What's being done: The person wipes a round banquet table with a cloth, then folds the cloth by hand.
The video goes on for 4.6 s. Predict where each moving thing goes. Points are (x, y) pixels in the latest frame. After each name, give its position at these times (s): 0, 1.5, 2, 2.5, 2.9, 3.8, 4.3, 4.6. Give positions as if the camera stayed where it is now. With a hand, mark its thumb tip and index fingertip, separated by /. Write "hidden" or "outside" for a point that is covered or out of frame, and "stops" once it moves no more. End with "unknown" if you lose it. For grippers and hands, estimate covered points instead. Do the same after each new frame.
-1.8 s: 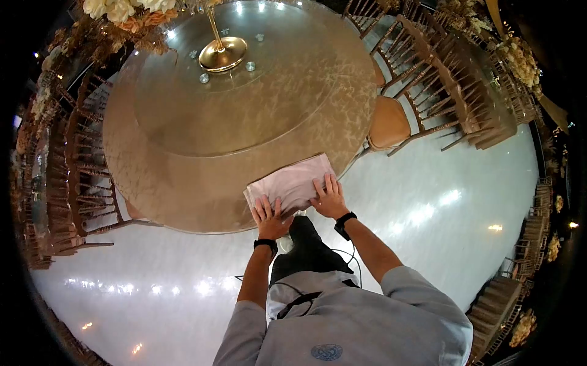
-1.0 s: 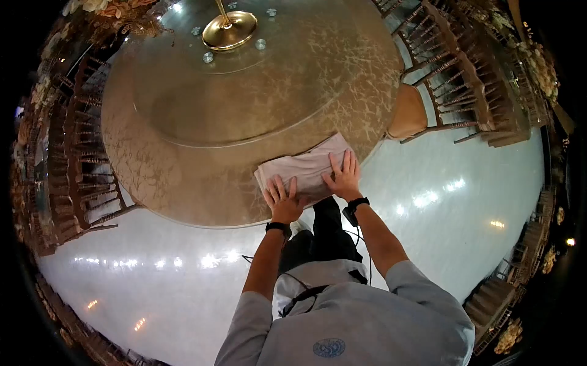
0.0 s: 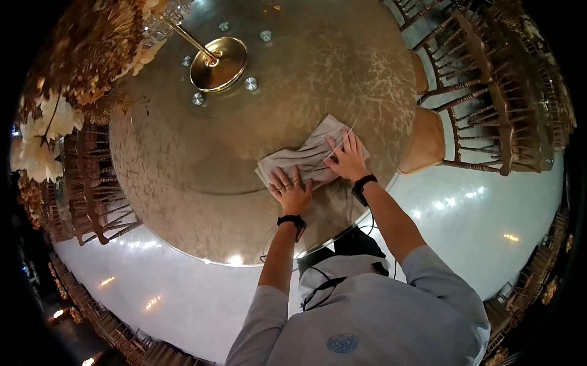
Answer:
pale pink cloth: (312, 159) (331, 198) (337, 206) (345, 200) (357, 185) (349, 125) (339, 111) (339, 112)
left hand: (310, 182)/(294, 166) (339, 225)/(321, 210) (347, 232)/(328, 219) (347, 230)/(336, 217) (356, 214)/(345, 201) (349, 151)/(332, 139) (343, 137)/(324, 128) (344, 137)/(324, 128)
right hand: (326, 159)/(329, 138) (352, 196)/(353, 175) (360, 205)/(364, 184) (367, 196)/(373, 173) (377, 180)/(384, 156) (367, 119)/(367, 97) (354, 103)/(351, 80) (357, 104)/(352, 83)

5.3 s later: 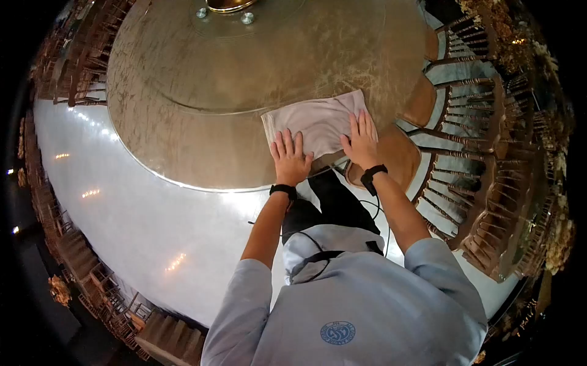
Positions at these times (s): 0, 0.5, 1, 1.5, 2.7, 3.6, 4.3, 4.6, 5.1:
pale pink cloth: (318, 124) (317, 144) (321, 140) (322, 116) (279, 74) (231, 93) (303, 70) (303, 70) (242, 88)
left hand: (310, 153)/(298, 133) (310, 176)/(301, 154) (311, 157)/(298, 135) (313, 129)/(299, 106) (270, 95)/(253, 72) (218, 102)/(209, 87) (299, 82)/(286, 66) (297, 81)/(286, 66) (236, 89)/(227, 77)
right hand: (344, 135)/(353, 114) (344, 156)/(354, 135) (346, 152)/(354, 125) (345, 127)/(351, 100) (305, 73)/(308, 54) (252, 104)/(251, 85) (333, 70)/(331, 54) (319, 74)/(323, 54) (259, 103)/(255, 85)

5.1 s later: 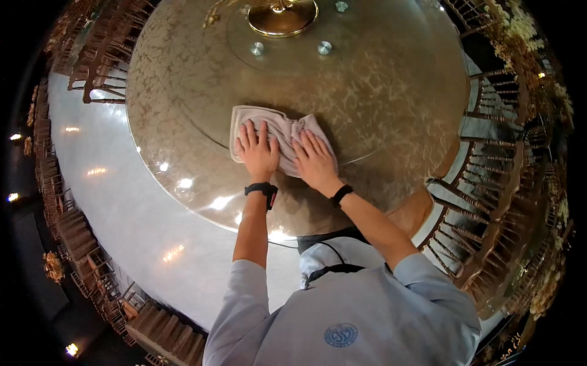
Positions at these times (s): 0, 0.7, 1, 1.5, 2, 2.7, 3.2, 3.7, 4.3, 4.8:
pale pink cloth: (282, 139) (316, 137) (305, 124) (287, 87) (286, 111) (317, 133) (282, 111) (288, 74) (299, 143) (325, 145)
round glass turntable with flower centerpiece: (285, 29) (285, 26) (286, 27) (285, 27) (284, 24) (287, 23) (288, 23) (289, 21) (295, 19) (298, 21)
left hand: (275, 138)/(265, 122) (313, 141)/(299, 124) (300, 125)/(284, 110) (283, 87)/(266, 74) (285, 120)/(274, 102) (318, 137)/(307, 119) (279, 113)/(267, 98) unknown
right hand: (298, 159)/(296, 140) (337, 146)/(340, 126) (324, 128)/(327, 109) (304, 86)/(308, 70) (308, 126)/(310, 108) (337, 141)/(345, 122) (298, 120)/(303, 101) (314, 78)/(319, 60) (328, 160)/(330, 137) (348, 157)/(357, 136)

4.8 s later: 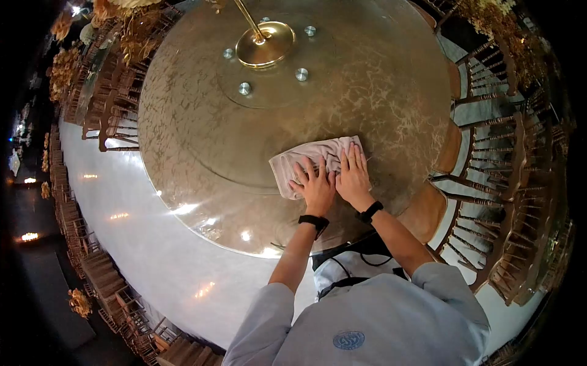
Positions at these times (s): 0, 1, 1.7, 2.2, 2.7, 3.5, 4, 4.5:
pale pink cloth: (317, 164) (314, 98) (276, 127) (305, 165) (311, 123) (275, 119) (259, 154) (314, 139)
left hand: (332, 174)/(321, 159) (313, 99)/(305, 86) (277, 131)/(272, 113) (317, 177)/(305, 159) (318, 125)/(305, 110) (279, 119)/(274, 102) (270, 162)/(260, 147) (332, 142)/(315, 126)
right hand: (341, 171)/(345, 150) (324, 98)/(329, 79) (288, 141)/(293, 123) (331, 173)/(328, 157) (332, 124)/(334, 108) (286, 131)/(293, 114) (284, 170)/(281, 155) (344, 141)/(342, 124)

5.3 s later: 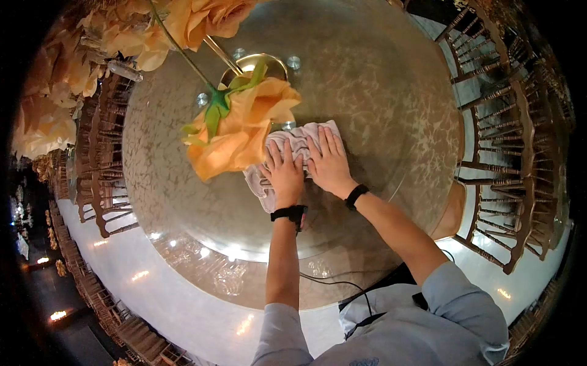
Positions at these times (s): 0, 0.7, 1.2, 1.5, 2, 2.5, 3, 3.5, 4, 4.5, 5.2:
pale pink cloth: (294, 156) (281, 215) (340, 202) (327, 193) (279, 160) (281, 183) (352, 204) (364, 183) (300, 227) (351, 134) (286, 202)
round glass turntable with flower centerpiece: (260, 93) (261, 103) (270, 105) (266, 106) (258, 105) (258, 109) (266, 114) (271, 108) (264, 107) (263, 110) (257, 110)
left hand: (300, 156)/(286, 141) (292, 217)/(276, 205) (344, 210)/(327, 195) (324, 194)/(307, 178) (270, 166)/(254, 153) (288, 185)/(265, 169) (372, 212)/(351, 196) (375, 194)/(362, 176) (301, 229)/(285, 214) (356, 154)/(345, 135) (283, 203)/(276, 189)
right hand: (311, 159)/(311, 138) (311, 223)/(301, 209) (368, 201)/(367, 177) (350, 193)/(349, 167) (294, 167)/(291, 142) (302, 187)/(300, 164) (381, 205)/(381, 183) (386, 176)/(386, 152) (323, 239)/(321, 219) (377, 129)/(381, 108) (314, 224)/(311, 205)

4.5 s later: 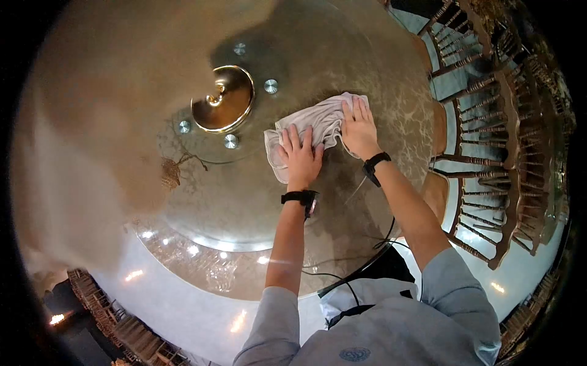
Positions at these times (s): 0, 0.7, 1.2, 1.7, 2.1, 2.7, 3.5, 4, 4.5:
pale pink cloth: (316, 127) (256, 194) (327, 132) (279, 184) (266, 185) (313, 173) (321, 133) (324, 171) (327, 248)
left hand: (321, 147)/(310, 129) (254, 195)/(247, 182) (335, 151)/(323, 136) (285, 181)/(273, 171) (255, 188)/(250, 182) (318, 177)/(310, 168) (333, 164)/(316, 145) (321, 187)/(317, 175) (330, 269)/(323, 262)
right hand: (343, 121)/(346, 102) (281, 214)/(279, 197) (357, 130)/(357, 110) (309, 206)/(306, 194) (298, 192)/(292, 173) (342, 196)/(341, 184) (353, 126)/(346, 109) (362, 179)/(355, 160) (354, 245)/(347, 236)

